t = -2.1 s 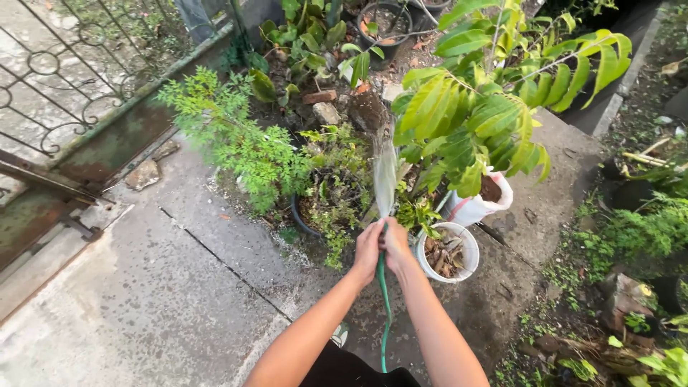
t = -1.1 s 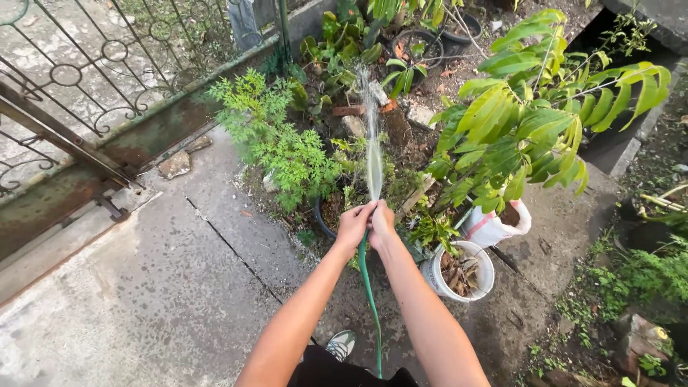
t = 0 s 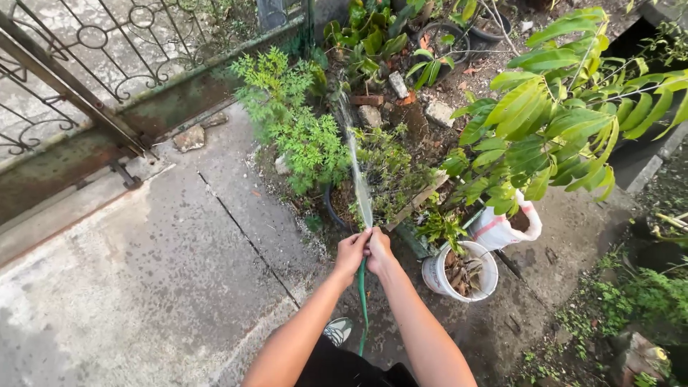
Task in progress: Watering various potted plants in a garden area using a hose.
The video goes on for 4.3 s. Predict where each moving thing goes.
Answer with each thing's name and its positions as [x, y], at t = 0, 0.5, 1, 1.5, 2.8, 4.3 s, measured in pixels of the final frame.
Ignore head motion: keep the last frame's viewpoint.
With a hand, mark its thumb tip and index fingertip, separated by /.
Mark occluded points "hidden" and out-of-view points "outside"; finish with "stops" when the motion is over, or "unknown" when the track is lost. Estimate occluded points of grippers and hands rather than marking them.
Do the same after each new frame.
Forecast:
green garden hose: [363, 299] [389, 293] [414, 301] [509, 356] outside outside
left hand: [368, 231]/[375, 238] [419, 222]/[421, 232] [443, 235]/[447, 241] [465, 285]/[465, 290] outside outside
right hand: [374, 227]/[367, 233] [426, 220]/[416, 225] [447, 234]/[438, 238] [575, 342]/[583, 348] outside outside

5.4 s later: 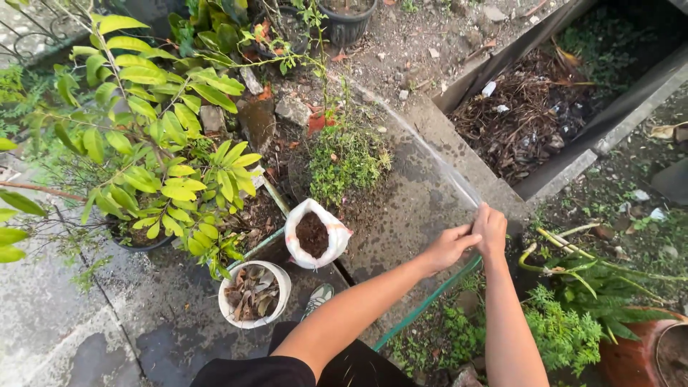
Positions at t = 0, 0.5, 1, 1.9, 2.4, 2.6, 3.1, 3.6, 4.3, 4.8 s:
green garden hose: [439, 291] [444, 293] [445, 297] [445, 291] [444, 280] [442, 282] [439, 284] [437, 292] [400, 380] [433, 386]
left hand: [478, 236]/[485, 224] [480, 243]/[483, 228] [478, 246]/[482, 234] [478, 244]/[482, 234] [471, 230]/[477, 221] [468, 232]/[474, 223] [468, 230]/[473, 223] [461, 250]/[466, 247] outside/[444, 386] [463, 376]/[456, 381]
right hand: [484, 203]/[477, 217] [486, 208]/[478, 222] [485, 211]/[475, 225] [494, 214]/[481, 228] [486, 204]/[474, 218] [484, 208]/[472, 221] [482, 210]/[470, 223] [492, 239]/[474, 251] outside outside/[490, 379]

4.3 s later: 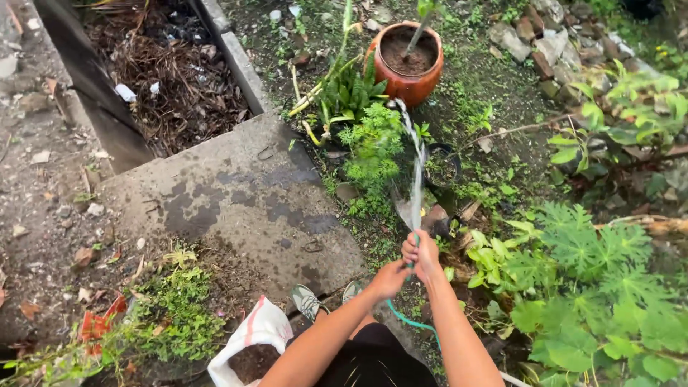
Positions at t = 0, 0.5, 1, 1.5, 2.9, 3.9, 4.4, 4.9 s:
green garden hose: [400, 314] [407, 288] [396, 264] [359, 229] [350, 177] [340, 164] [346, 173] [349, 178]
left hand: [409, 270]/[408, 266] [401, 258]/[405, 264] [400, 210]/[404, 226] [357, 179]/[360, 192] [327, 126]/[337, 128] [327, 120]/[333, 131] [333, 119]/[342, 124] [332, 118]/[339, 126]
right hand: [416, 229]/[415, 243] [422, 233]/[405, 231] [414, 275]/[400, 288] [357, 155]/[341, 169] [353, 124]/[352, 146] [337, 120]/[337, 136] [341, 119]/[340, 133] [343, 115]/[339, 128]

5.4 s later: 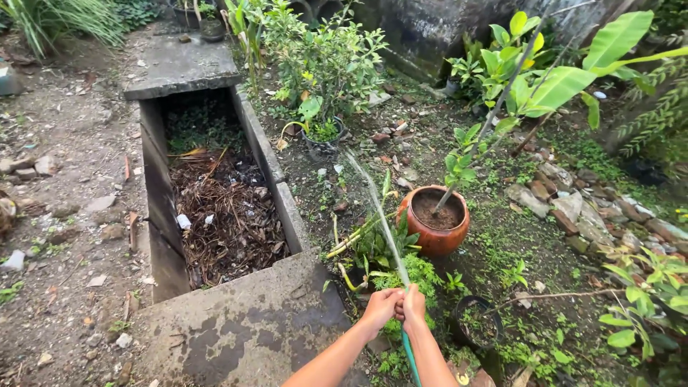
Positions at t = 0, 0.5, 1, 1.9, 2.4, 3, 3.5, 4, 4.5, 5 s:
green garden hose: [410, 355] [415, 360] [415, 362] [416, 369] [414, 371] [412, 361] [410, 361] [414, 360] [412, 368] [357, 371]
left hand: [401, 291]/[409, 295] [407, 295]/[414, 301] [406, 298]/[413, 305] [408, 305]/[415, 311] [407, 309]/[413, 317] [401, 301]/[408, 297] [397, 296]/[405, 292] [401, 294]/[410, 291] [400, 305]/[408, 302] [349, 312]/[358, 313]
right hand: [413, 284]/[406, 298] [419, 286]/[410, 300] [417, 290]/[411, 303] [419, 297]/[412, 310] [419, 301]/[411, 314] [417, 289]/[407, 300] [413, 284]/[405, 297] [417, 281]/[410, 294] [416, 292]/[406, 305] [365, 303]/[357, 315]

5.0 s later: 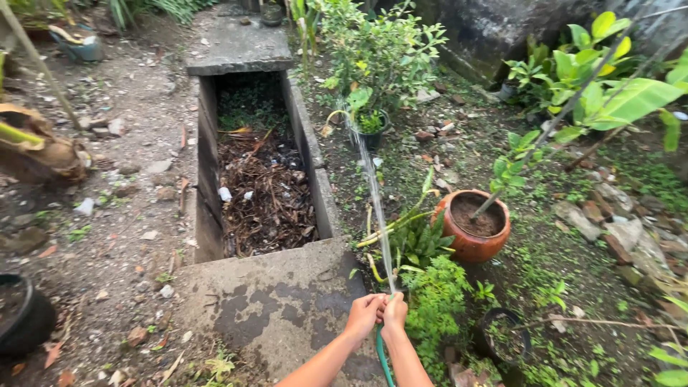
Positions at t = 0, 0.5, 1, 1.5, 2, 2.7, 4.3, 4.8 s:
green garden hose: [382, 355] [373, 349] [378, 362] outside outside outside outside hidden
left hand: [381, 296]/[389, 300] [372, 296]/[379, 298] [377, 300]/[383, 303] [433, 374]/[437, 381] outside outside unknown
right hand: [396, 292]/[388, 301] [386, 293]/[378, 301] [392, 297]/[382, 306] outside outside outside unknown

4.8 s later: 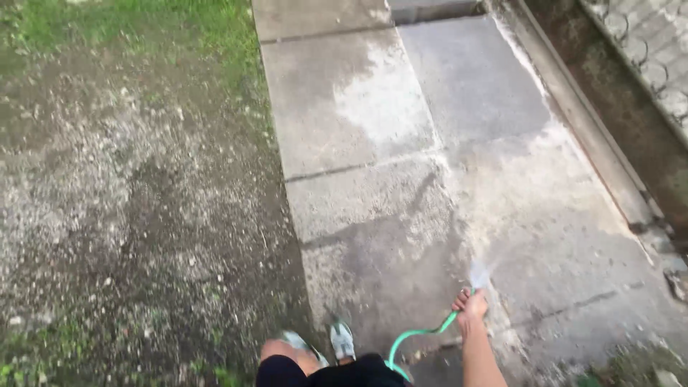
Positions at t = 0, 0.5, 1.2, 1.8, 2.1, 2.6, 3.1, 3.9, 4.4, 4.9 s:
green garden hose: [421, 332] [344, 222] [219, 93] [188, 38] outside outside outside outside outside outside
right hand: [477, 284]/[468, 292] [370, 170]/[361, 179] [251, 36]/[242, 45] outside outside outside outside outside outside outside

